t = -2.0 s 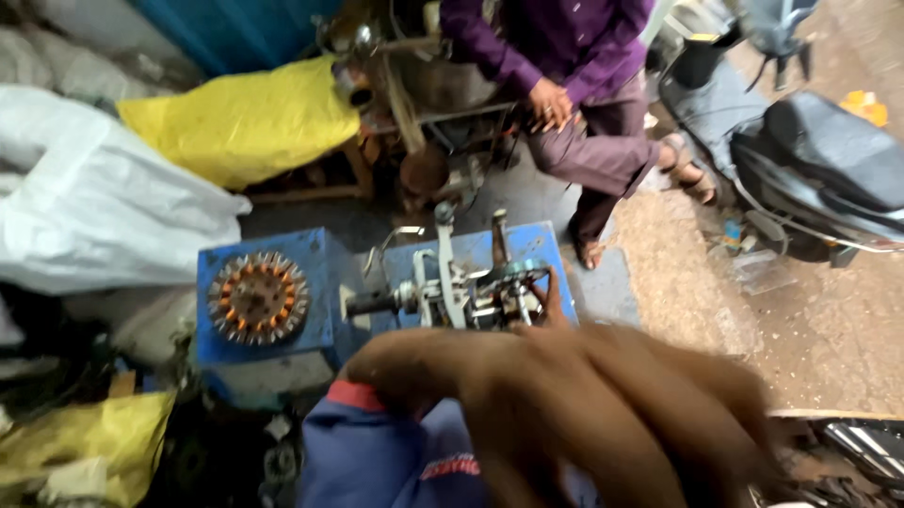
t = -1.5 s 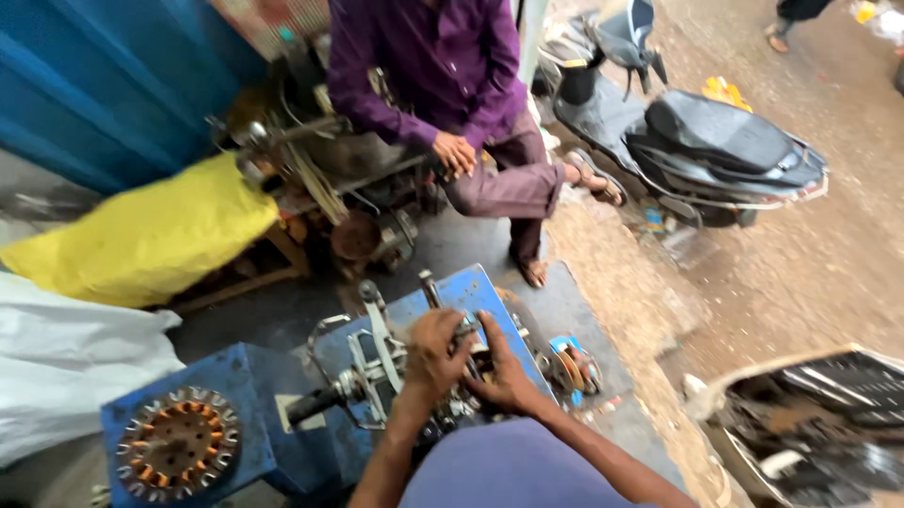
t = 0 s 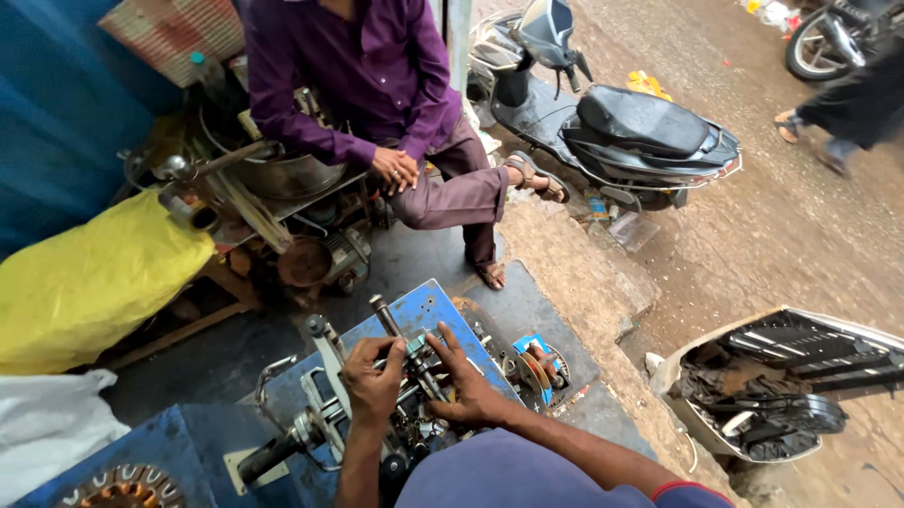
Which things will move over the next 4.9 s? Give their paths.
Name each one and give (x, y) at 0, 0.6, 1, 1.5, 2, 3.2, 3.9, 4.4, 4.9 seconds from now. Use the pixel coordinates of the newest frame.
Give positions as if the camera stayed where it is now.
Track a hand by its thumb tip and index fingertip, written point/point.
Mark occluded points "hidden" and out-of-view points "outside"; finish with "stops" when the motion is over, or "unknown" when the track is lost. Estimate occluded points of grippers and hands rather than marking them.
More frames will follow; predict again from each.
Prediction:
right hand: (431, 407)/(428, 335) (430, 409)/(429, 335) (430, 409)/(429, 336) (429, 408)/(430, 334) (428, 405)/(426, 334) (428, 399)/(438, 321) (430, 399)/(428, 327) (432, 402)/(441, 323) (433, 402)/(442, 322)

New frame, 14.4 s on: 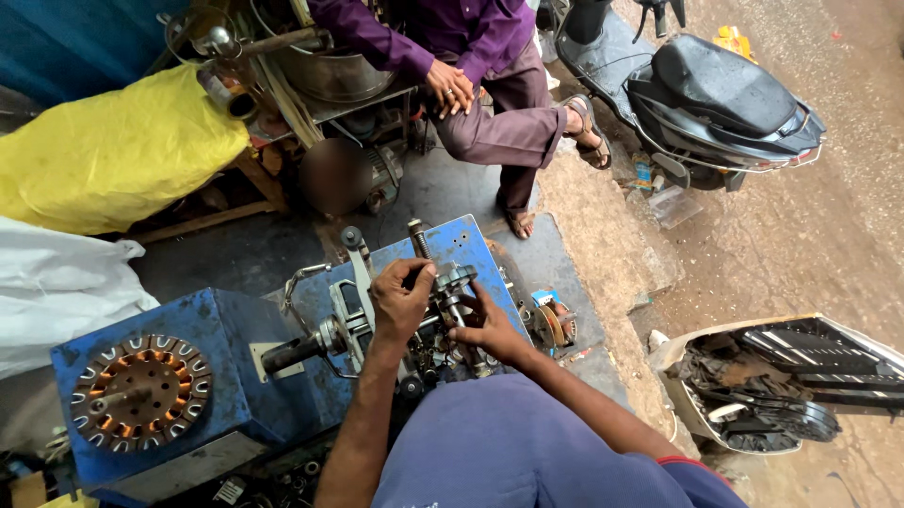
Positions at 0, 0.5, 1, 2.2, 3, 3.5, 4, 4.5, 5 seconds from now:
right hand: (451, 334)/(472, 271) (454, 328)/(467, 261) (454, 322)/(485, 257) (477, 332)/(495, 259) (459, 344)/(473, 275) stops

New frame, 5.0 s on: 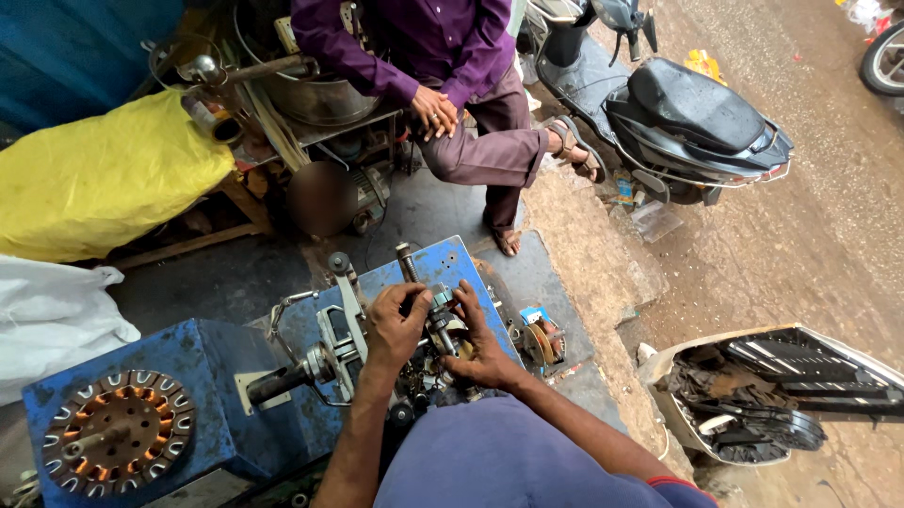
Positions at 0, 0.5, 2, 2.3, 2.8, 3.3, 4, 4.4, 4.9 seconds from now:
small round metal stator with teal slots: (441, 298) (440, 298) (438, 295) (438, 293) (434, 295) (432, 292) (428, 285) stops
left hand: (428, 293)/(422, 288) (432, 297)/(419, 283) (433, 291)/(415, 271) (438, 297)/(420, 276) (430, 315)/(423, 277) (427, 309)/(420, 272) (427, 301)/(413, 256) (433, 305)/(420, 256) (420, 300)/(410, 253)
right hand: (445, 362)/(458, 292) (446, 362)/(458, 292) (443, 358)/(454, 288) (444, 357)/(455, 287) (444, 357)/(454, 287) (443, 355)/(455, 282) (440, 347)/(448, 275) stops

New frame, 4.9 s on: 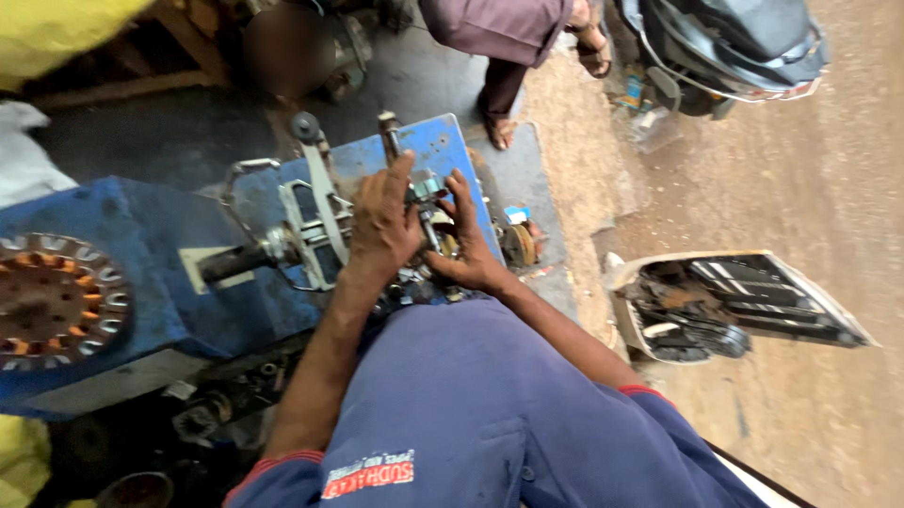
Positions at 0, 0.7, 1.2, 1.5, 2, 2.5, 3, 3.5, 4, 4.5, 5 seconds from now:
small round metal stator with teal slots: (427, 189) (421, 205) (426, 206) (422, 213) (419, 211) (429, 208) (426, 207) (428, 205) (432, 209) (429, 208) (437, 172)
left hand: (414, 208)/(411, 150) (409, 223)/(394, 164) (425, 225)/(401, 164) (425, 227)/(405, 175) (432, 226)/(403, 168) (423, 211)/(407, 183) (423, 218)/(410, 202) (423, 218)/(412, 202) (425, 218)/(412, 201) (422, 216)/(407, 201) (423, 185)/(409, 168)
right hand: (428, 258)/(452, 178) (422, 221)/(416, 192) (426, 253)/(456, 189) (418, 266)/(455, 195) (417, 268)/(457, 194) (422, 271)/(455, 198) (424, 271)/(460, 192) (423, 275)/(458, 196) (421, 268)/(460, 196) (428, 261)/(473, 188) (531, 451)/(513, 429)

